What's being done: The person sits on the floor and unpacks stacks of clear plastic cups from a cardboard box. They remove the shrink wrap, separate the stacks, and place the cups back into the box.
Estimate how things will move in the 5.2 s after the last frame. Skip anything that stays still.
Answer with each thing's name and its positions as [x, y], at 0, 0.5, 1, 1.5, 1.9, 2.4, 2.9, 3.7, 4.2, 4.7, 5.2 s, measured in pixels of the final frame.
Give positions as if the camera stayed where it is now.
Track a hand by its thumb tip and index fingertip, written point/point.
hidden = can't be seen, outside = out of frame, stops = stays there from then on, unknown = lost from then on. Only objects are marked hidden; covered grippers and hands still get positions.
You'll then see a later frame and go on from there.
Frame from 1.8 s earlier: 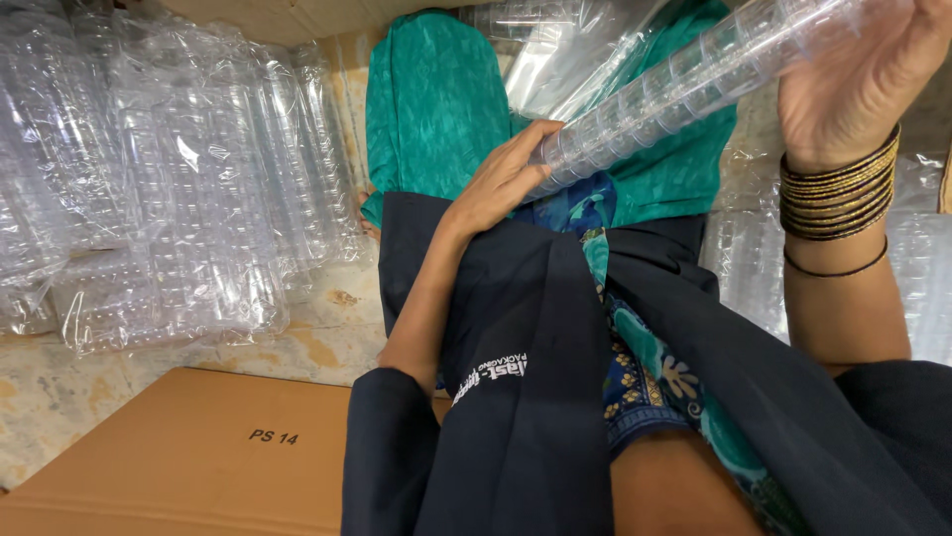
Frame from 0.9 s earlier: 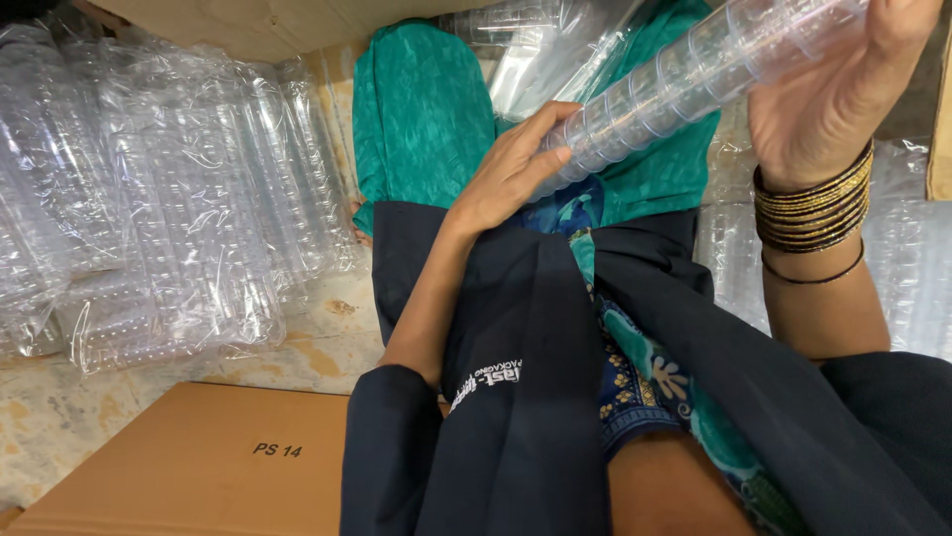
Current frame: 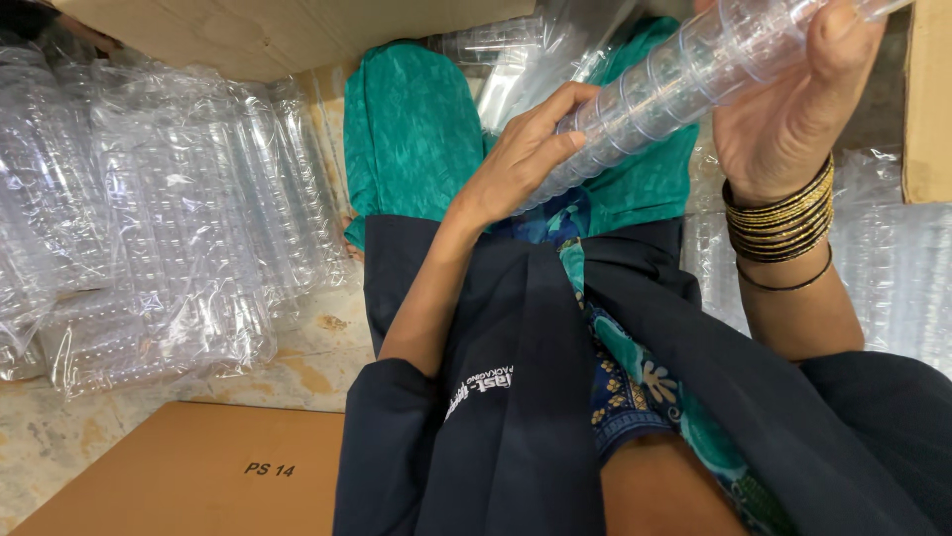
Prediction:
tall stack of clear plastic cups: [610, 131] [614, 131] [602, 140] [592, 152] [490, 138] [439, 133] [460, 163] [495, 146] [505, 206] [447, 218] [487, 213]
short stack of clear plastic cups: [781, 30] [798, 27] [801, 25] [858, 14] [725, 43] [717, 118] stops
clear plastic sleeve: [543, 63] [543, 63] [543, 63] [543, 63] [543, 63] [543, 63] [543, 63] [543, 63] [656, 10] [534, 93] [529, 81]
left hand: [581, 138]/[602, 99] [595, 130]/[616, 92] [615, 107]/[641, 73] [621, 104]/[666, 73] [461, 88]/[523, 39] [384, 100]/[395, 26] [284, 96]/[365, 21] [448, 28]/[501, 11] [501, 118]/[536, 93] [359, 164]/[428, 116] [451, 150]/[512, 115]
right hand: [826, 39]/outside [827, 40]/outside [807, 52]/outside [802, 56]/outside [691, 91]/[739, 36] [593, 108]/[617, 46] [540, 211]/[506, 222] [528, 207]/[515, 143] [662, 17]/[660, 27] [562, 46]/[562, 44] [527, 22]/[513, 26]

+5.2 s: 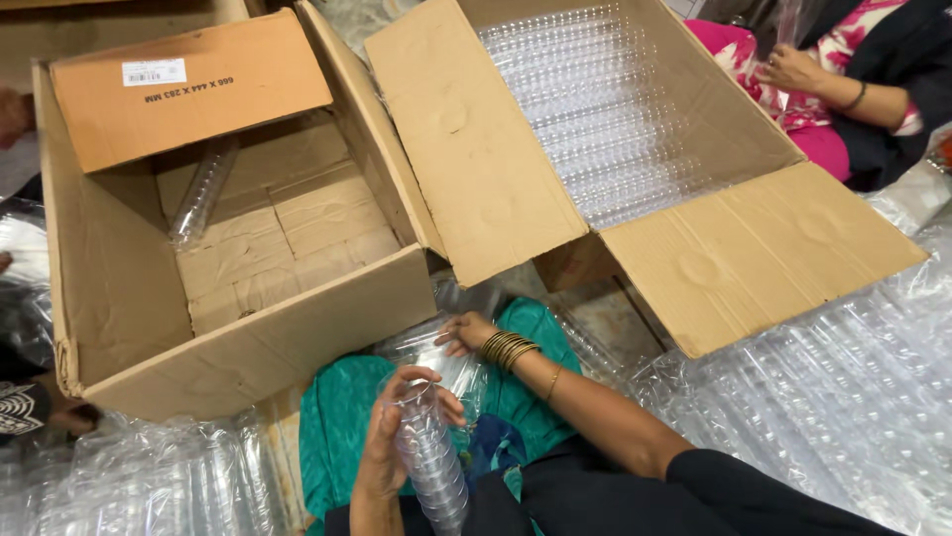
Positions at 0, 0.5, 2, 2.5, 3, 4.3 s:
tall stack of clear plastic cups: [431, 462] [396, 481] [417, 483] [407, 486] [469, 477] [523, 478]
short stack of clear plastic cups: [588, 345] hidden [488, 431] [496, 434] [504, 424] hidden
clear plastic sleeve: [446, 357] [466, 345] [466, 345] [466, 345] [603, 329] [477, 353]
left hand: [391, 414]/[435, 380] [352, 400]/[408, 431] [499, 426]/[504, 393] [491, 466]/[505, 438] [532, 446]/[528, 419] [564, 466]/[560, 436]
right hand: [438, 322]/[429, 327] [538, 327]/[540, 303] [502, 433]/[504, 412] [513, 452]/[512, 435] [636, 319]/[617, 263] [497, 324]/[502, 287]

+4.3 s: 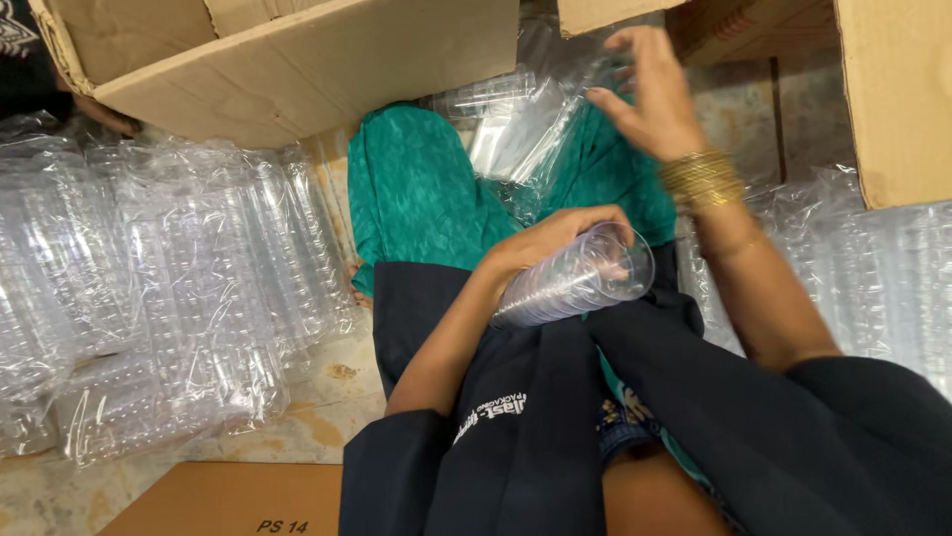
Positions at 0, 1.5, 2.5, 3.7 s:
tall stack of clear plastic cups: [573, 278] [554, 254] [571, 254] hidden
left hand: [622, 279]/[626, 248] [595, 223]/[591, 199] [602, 229]/[611, 213] [516, 145]/[549, 157]
right hand: [590, 98]/[614, 42] [583, 227]/[578, 201] [604, 247]/[606, 177] outside

